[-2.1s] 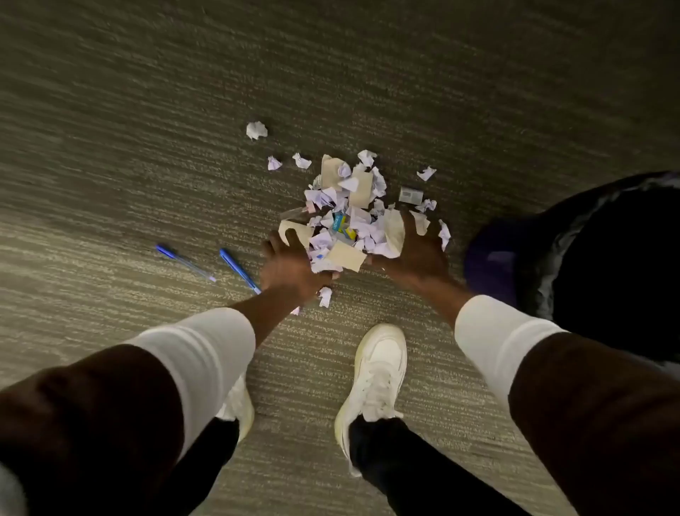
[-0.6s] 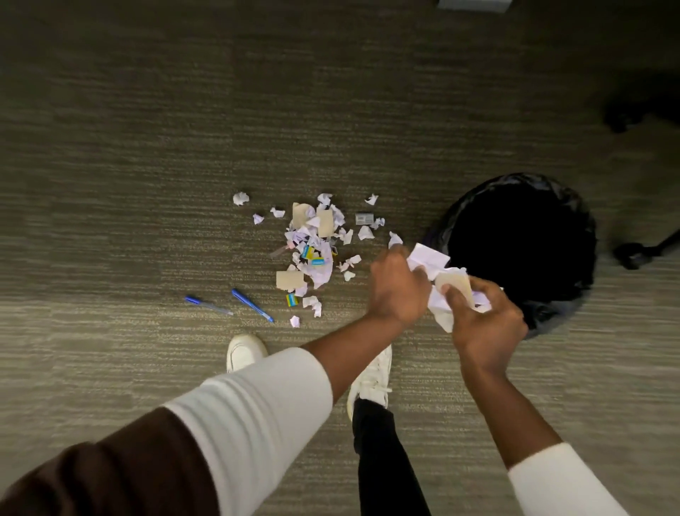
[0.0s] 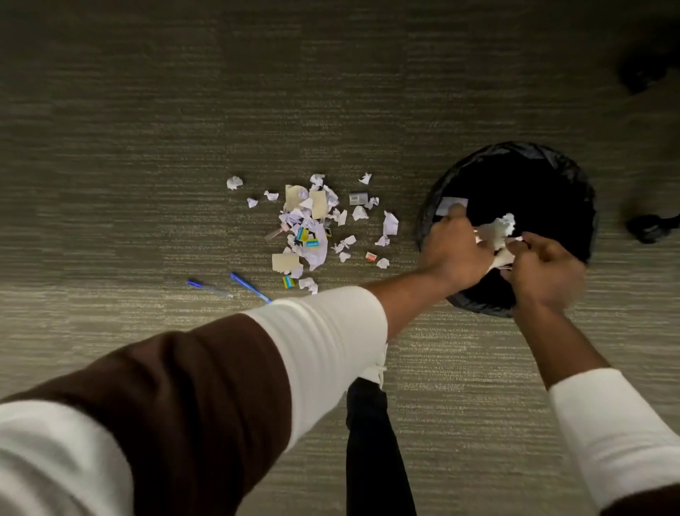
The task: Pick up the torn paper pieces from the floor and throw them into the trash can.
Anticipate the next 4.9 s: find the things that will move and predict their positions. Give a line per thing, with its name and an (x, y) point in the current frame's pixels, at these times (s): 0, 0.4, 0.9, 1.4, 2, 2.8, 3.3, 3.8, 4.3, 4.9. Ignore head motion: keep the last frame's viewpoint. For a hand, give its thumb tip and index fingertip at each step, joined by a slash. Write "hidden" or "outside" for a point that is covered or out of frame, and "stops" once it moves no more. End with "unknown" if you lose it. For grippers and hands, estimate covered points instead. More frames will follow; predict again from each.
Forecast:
bunch of paper and cardboard scraps: (495, 240) (422, 234) (422, 234) (422, 234) (422, 234) (422, 234) hidden hidden hidden hidden
bunch of paper and cardboard scraps: (306, 230) (306, 230) (306, 230) (301, 233) (304, 270) (397, 284) (497, 238) (442, 226) hidden hidden
left hand: (484, 242)/(466, 219) (371, 273)/(365, 276) (286, 286)/(280, 272) (284, 265)/(291, 240) (273, 278)/(282, 260) (376, 288)/(376, 274) (484, 263)/(474, 237) (358, 288)/(350, 275) (317, 294)/(286, 285) (302, 295)/(299, 279)
right hand: (509, 238)/(520, 232) (423, 248)/(424, 243) (307, 271)/(320, 222) (300, 258)/(307, 201) (321, 253)/(310, 247) (408, 289)/(401, 275) (507, 241)/(515, 232) (396, 258)/(402, 250) (339, 260)/(376, 230) (309, 273)/(330, 238)

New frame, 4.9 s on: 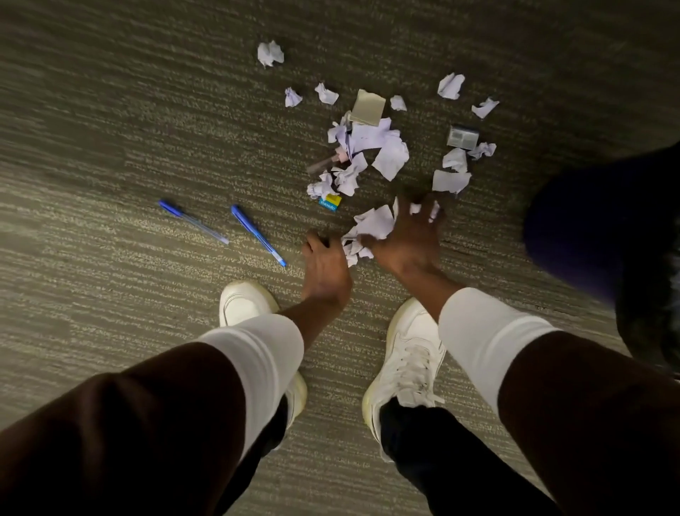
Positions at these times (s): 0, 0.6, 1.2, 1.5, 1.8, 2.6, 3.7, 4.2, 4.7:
bunch of paper scraps and wrappers: (372, 227) (360, 249) (514, 258) outside outside outside hidden hidden hidden
bunch of torn paper scraps: (457, 160) (457, 160) (457, 160) (457, 160) (457, 160) (457, 160) (451, 175) (438, 200) (488, 260)
left hand: (335, 266)/(335, 240) (350, 253)/(350, 239) (457, 264)/(449, 250) outside outside (485, 289)/(484, 281) (358, 180)/(322, 174) (339, 215)/(343, 192) (451, 243)/(442, 232)
right hand: (359, 236)/(403, 189) (373, 242)/(361, 224) (530, 268)/(539, 255) outside outside (639, 287)/(653, 259) (429, 182)/(442, 93) (445, 195)/(440, 173) (493, 270)/(504, 247)

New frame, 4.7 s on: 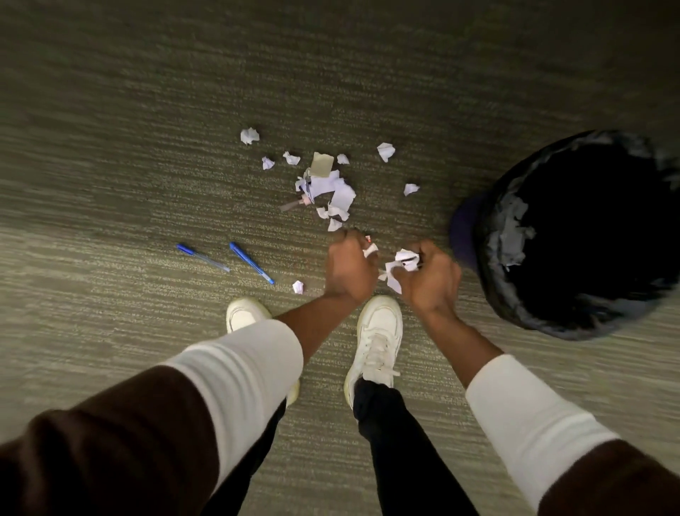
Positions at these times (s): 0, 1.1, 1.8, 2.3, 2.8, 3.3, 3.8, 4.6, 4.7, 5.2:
bunch of torn paper scraps: (395, 263) (533, 262) hidden hidden hidden hidden hidden hidden hidden hidden
bunch of small crumpled paper bits: (346, 276) (346, 276) (346, 276) (341, 276) (335, 272) (343, 284) (426, 291) (541, 265) (560, 261) hidden
left hand: (370, 254)/(365, 247) (466, 291)/(469, 296) (318, 298)/(282, 279) (331, 288)/(310, 270) (321, 280)/(323, 259) (316, 286)/(324, 282) (397, 291)/(403, 290) (564, 282)/(565, 258) (532, 271)/(544, 263) (328, 223)/(320, 212)
right hand: (397, 268)/(401, 253) (544, 281)/(566, 273) (355, 293)/(379, 253) (337, 294)/(348, 246) (335, 283)/(335, 259) (350, 288)/(343, 274) (426, 296)/(434, 281) (596, 278)/(605, 258) (579, 272)/(582, 256) (367, 263)/(398, 229)

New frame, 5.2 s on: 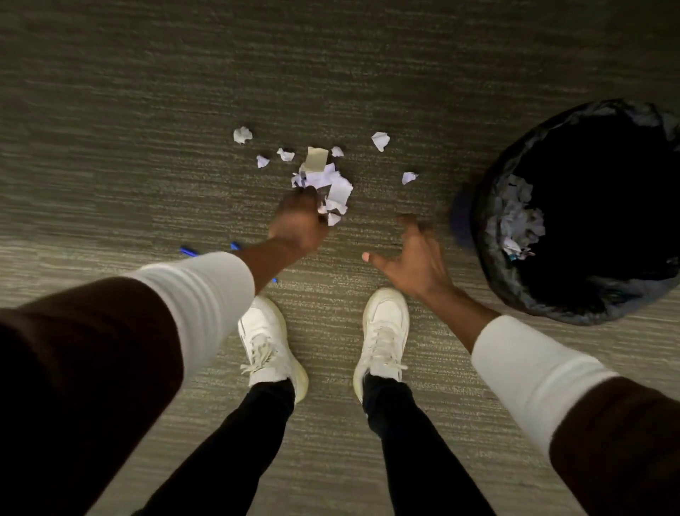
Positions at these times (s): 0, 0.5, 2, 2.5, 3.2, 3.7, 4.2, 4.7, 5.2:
bunch of flat paper and cardboard scraps: (324, 180) (329, 182) (436, 234) (591, 237) (557, 215) hidden hidden hidden hidden
bunch of crumpled paper balls: (338, 152) (338, 152) (338, 152) (338, 152) (338, 152) (338, 152) (336, 152) (304, 147) (335, 187)
left hand: (322, 218)/(314, 207) (325, 190)/(314, 148) (412, 229)/(413, 224) (567, 231)/(560, 214) (428, 191)/(437, 189) (286, 181)/(284, 180) (279, 179)/(247, 133) (261, 170)/(265, 164) (271, 195)/(273, 192)
right hand: (363, 257)/(394, 219) (317, 218)/(343, 185) (431, 259)/(432, 236) (575, 242)/(583, 234) (458, 222)/(473, 203) (371, 192)/(408, 168) (337, 157)/(366, 144) (293, 157)/(303, 143) (333, 189)/(335, 186)

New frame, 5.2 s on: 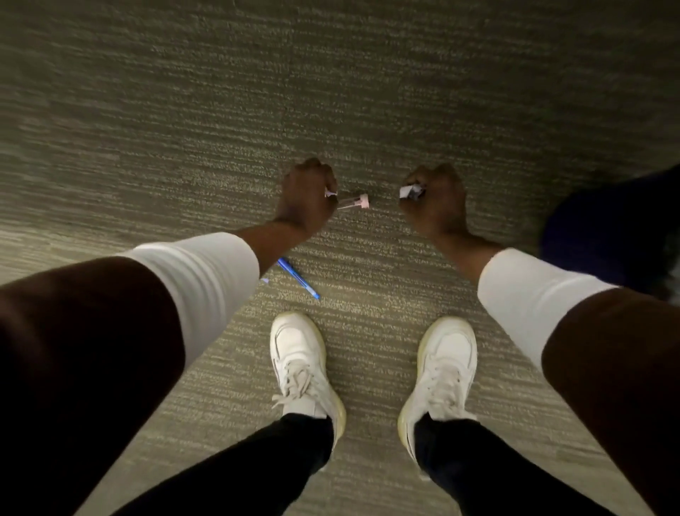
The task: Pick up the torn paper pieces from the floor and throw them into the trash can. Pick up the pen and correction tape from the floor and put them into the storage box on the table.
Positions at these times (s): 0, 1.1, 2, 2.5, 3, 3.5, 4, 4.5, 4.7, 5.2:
blue pen: (297, 278) (297, 278) (297, 278) (297, 278) (297, 278) (303, 285) (272, 269) (216, 264) (215, 260) (228, 265)
clear pen with blue cap: (265, 280) (265, 280) (265, 280) (265, 280) (265, 280) (265, 280) (265, 280) (198, 268) (201, 266) (213, 269)
correction tape with pink cap: (355, 203) (355, 203) (355, 203) (355, 203) (355, 203) (359, 202) (253, 207) (188, 261) (187, 272) (206, 287)
bunch of crumpled paper balls: (408, 191) outside outside hidden hidden hidden hidden hidden hidden hidden
left hand: (330, 197)/(332, 192) outside (614, 336)/(610, 342) (372, 322)/(368, 324) (306, 236)/(302, 231) (333, 208)/(341, 190) (244, 224)/(243, 216) (188, 274)/(181, 269) (188, 287)/(180, 282) (209, 302)/(199, 296)
right hand: (407, 194)/(408, 191) outside outside (477, 338)/(475, 342) (341, 311)/(340, 306) (300, 291)/(311, 269) (286, 284)/(289, 271) (242, 271)/(241, 264) (242, 263)/(243, 259) (256, 284)/(255, 282)

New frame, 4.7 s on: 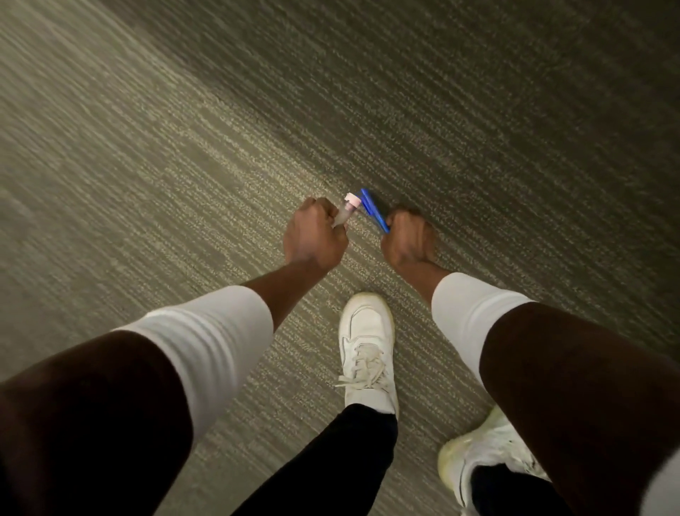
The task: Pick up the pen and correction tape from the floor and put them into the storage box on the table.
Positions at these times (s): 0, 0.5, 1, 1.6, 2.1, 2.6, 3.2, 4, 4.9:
blue pen: (375, 212) (395, 226) (531, 283) outside hidden hidden hidden hidden hidden
clear pen with blue cap: (371, 213) (386, 224) (490, 268) outside hidden hidden hidden hidden hidden
correction tape with pink cap: (346, 210) (358, 234) (427, 264) (671, 365) hidden hidden hidden hidden hidden
left hand: (342, 225)/(335, 215) (356, 250)/(347, 239) (424, 285)/(414, 272) (677, 418)/(651, 390) unknown
right hand: (393, 228)/(392, 223) (400, 256)/(400, 254) (494, 296)/(499, 304) outside unknown

